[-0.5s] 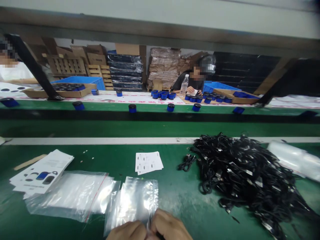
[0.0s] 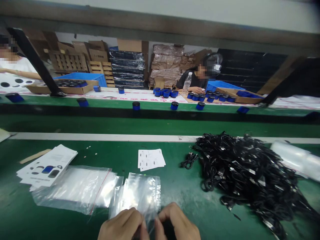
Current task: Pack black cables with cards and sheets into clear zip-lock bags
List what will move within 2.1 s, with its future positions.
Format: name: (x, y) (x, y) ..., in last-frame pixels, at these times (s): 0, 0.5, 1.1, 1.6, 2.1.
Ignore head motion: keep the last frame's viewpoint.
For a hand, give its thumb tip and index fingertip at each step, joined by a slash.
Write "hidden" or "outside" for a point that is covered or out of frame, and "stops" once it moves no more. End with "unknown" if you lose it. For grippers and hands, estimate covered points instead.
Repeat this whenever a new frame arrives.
clear zip-lock bag: (150, 220) (149, 220) (135, 220) (127, 214) (118, 209)

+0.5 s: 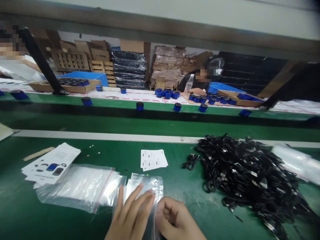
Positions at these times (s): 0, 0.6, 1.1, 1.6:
clear zip-lock bag: (153, 220) (139, 219) (132, 213) (124, 207)
left hand: (157, 236)/(156, 199) (143, 229)/(139, 206) unknown
right hand: (153, 219)/(158, 222) (149, 178)/(149, 174) (152, 167)/(149, 167) (149, 171)/(145, 168)

